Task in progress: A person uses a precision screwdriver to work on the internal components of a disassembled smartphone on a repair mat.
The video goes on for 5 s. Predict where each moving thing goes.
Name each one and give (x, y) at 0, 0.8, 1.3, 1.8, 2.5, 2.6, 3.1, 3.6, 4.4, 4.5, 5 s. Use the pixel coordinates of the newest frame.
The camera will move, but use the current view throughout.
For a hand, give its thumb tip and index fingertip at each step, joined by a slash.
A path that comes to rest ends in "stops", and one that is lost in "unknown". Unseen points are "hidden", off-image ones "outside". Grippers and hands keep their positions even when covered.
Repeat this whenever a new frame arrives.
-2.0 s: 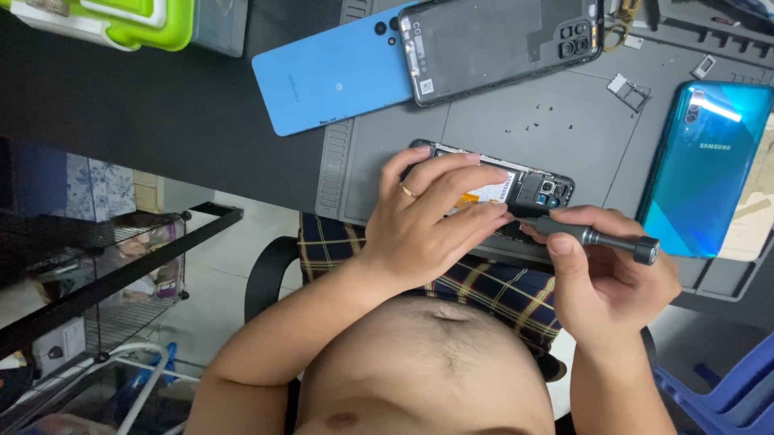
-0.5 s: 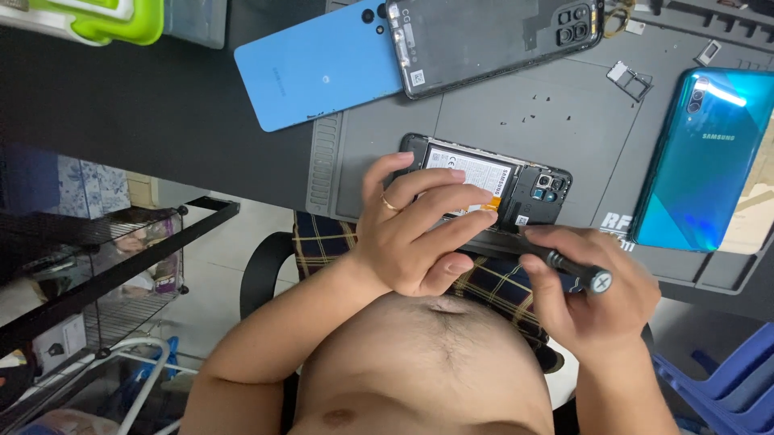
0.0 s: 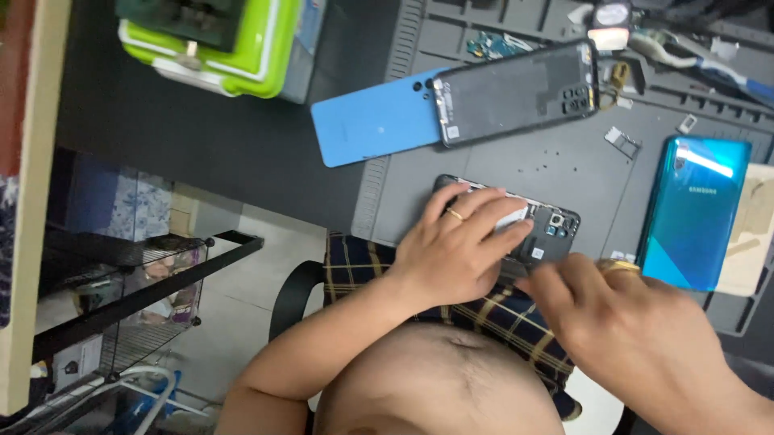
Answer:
gray precision screwdriver: (518, 271) (511, 286) (662, 313) (662, 270) (659, 267) (660, 267) (655, 265) (748, 250) (714, 210) stops
left hand: (493, 245)/(525, 229) (498, 236)/(524, 225) (505, 231)/(528, 224) (515, 225)/(528, 218) stops
right hand: (538, 283)/(575, 306) (515, 290)/(576, 310) (607, 316)/(630, 281) (627, 256)/(648, 245) (630, 253)/(644, 242) (630, 253)/(646, 243) (624, 253)/(640, 243) (730, 256)/(737, 238) (686, 198)/(690, 195) (683, 199)/(683, 194) (679, 198)/(682, 192)

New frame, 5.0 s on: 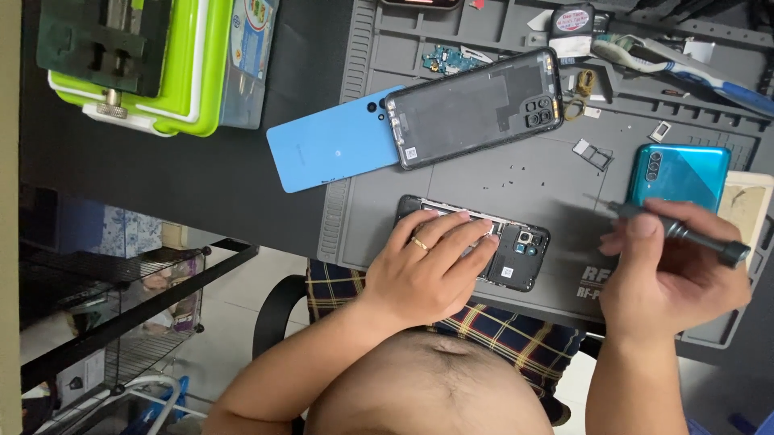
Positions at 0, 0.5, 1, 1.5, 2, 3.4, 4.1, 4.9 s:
gray precision screwdriver: (675, 228) (611, 213) (625, 237) (552, 288) (560, 288) (556, 293) (545, 292) (583, 302)
left hand: (480, 249)/(489, 241) (478, 248)/(493, 240) (494, 258)/(492, 236) (487, 255)/(484, 252) (487, 254)/(480, 254) (480, 254)/(484, 259) (484, 258)/(482, 262) (500, 293)/(491, 246)
right hand: (643, 217)/(650, 207) (591, 202)/(595, 195) (599, 221)/(604, 209) (528, 284)/(534, 268) (536, 282)/(538, 268) (531, 288)/(537, 272) (520, 292)/(528, 272) (564, 296)/(567, 278)

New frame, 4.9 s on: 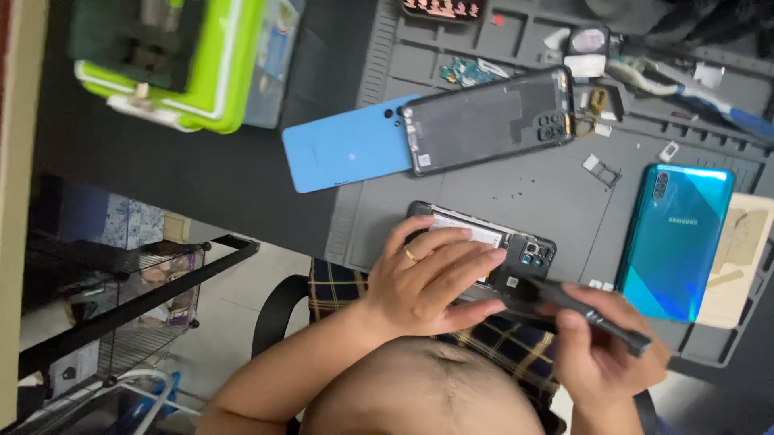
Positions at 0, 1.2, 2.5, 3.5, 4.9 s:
gray precision screwdriver: (587, 313) (619, 287) (579, 256) (588, 257) (575, 291)
left hand: (505, 300)/(499, 253) (501, 273)/(490, 261) (493, 276)/(480, 266) (497, 275)/(484, 263) (504, 268)/(488, 247)
right hand: (568, 307)/(571, 288) (596, 277)/(599, 267) (567, 273)/(623, 286) (566, 266)/(602, 238) (553, 287)/(558, 271)

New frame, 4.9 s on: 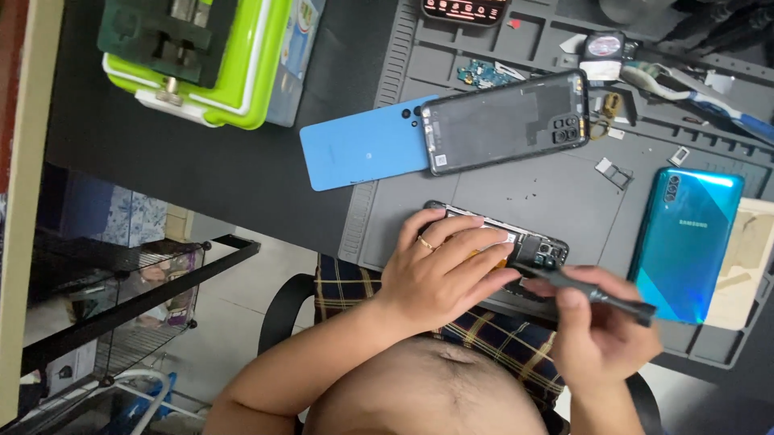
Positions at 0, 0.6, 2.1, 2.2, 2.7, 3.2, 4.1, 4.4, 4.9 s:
gray precision screwdriver: (589, 292) (576, 296) (609, 306) (629, 315) (617, 307) stops
left hand: (520, 269)/(505, 248) (507, 263)/(506, 264) (525, 287)/(505, 262) (527, 286)/(505, 263) (523, 277)/(503, 263) (518, 271)/(502, 262) (512, 267)/(501, 262) stops
right hand: (567, 288)/(572, 273) (551, 293)/(557, 278) (584, 297)/(588, 285) (602, 303)/(603, 290) (595, 296)/(596, 287) stops

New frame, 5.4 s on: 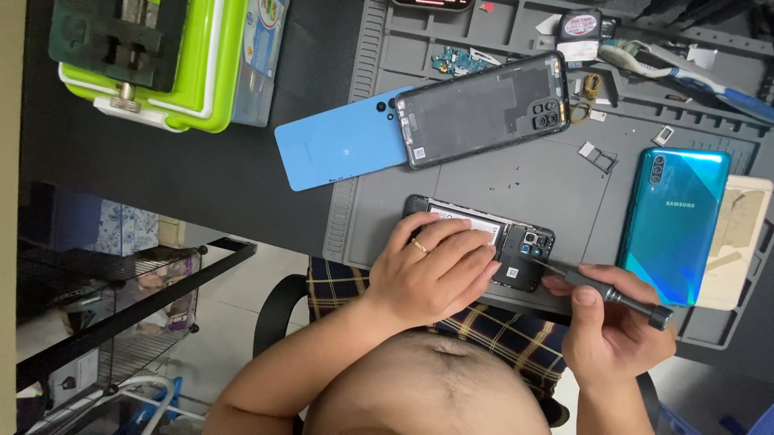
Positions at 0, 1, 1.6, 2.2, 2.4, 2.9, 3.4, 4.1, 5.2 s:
gray precision screwdriver: (607, 291) (597, 292) (563, 322) (551, 330) (539, 322) (507, 295) (511, 296) (501, 287) (495, 289)
left hand: (496, 259)/(487, 252) (497, 256)/(488, 250) (485, 265)/(490, 249) (484, 267)/(490, 251) (482, 266)/(486, 252) (474, 273)/(479, 258) (479, 274)/(479, 257) (478, 268)/(482, 259) (494, 273)/(492, 250)
right hand: (584, 284)/(588, 273) (579, 291)/(575, 268) (549, 325)/(545, 301) (532, 327)/(535, 300) (522, 331)/(519, 297) (518, 323)/(552, 312) (577, 307)/(561, 311) (510, 307)/(575, 337) (551, 297)/(547, 323)

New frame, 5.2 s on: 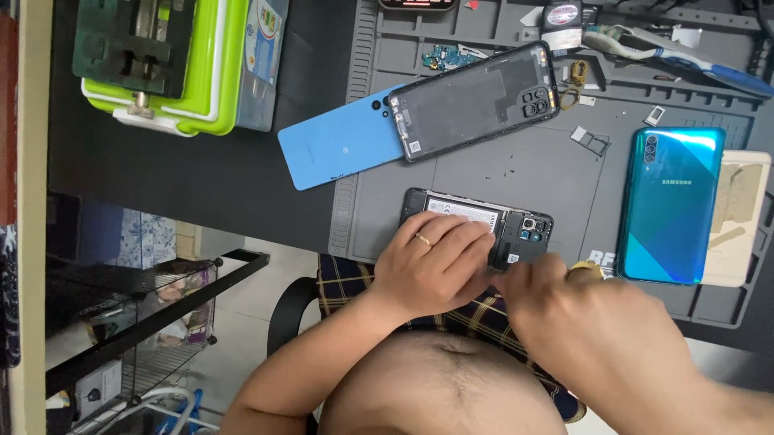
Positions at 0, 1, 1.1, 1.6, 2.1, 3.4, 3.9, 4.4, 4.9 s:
gray precision screwdriver: (497, 279) (493, 279) (494, 277) (493, 276) (499, 278) hidden (513, 290) (510, 281) (507, 281)
right hand: (552, 284)/(550, 309) (574, 306)/(541, 314) (573, 310)/(545, 319) (563, 297)/(542, 312) (570, 310)/(548, 316) (566, 312)/(526, 294) (555, 348)/(516, 309) (511, 308)/(567, 316) (515, 301)/(570, 314)

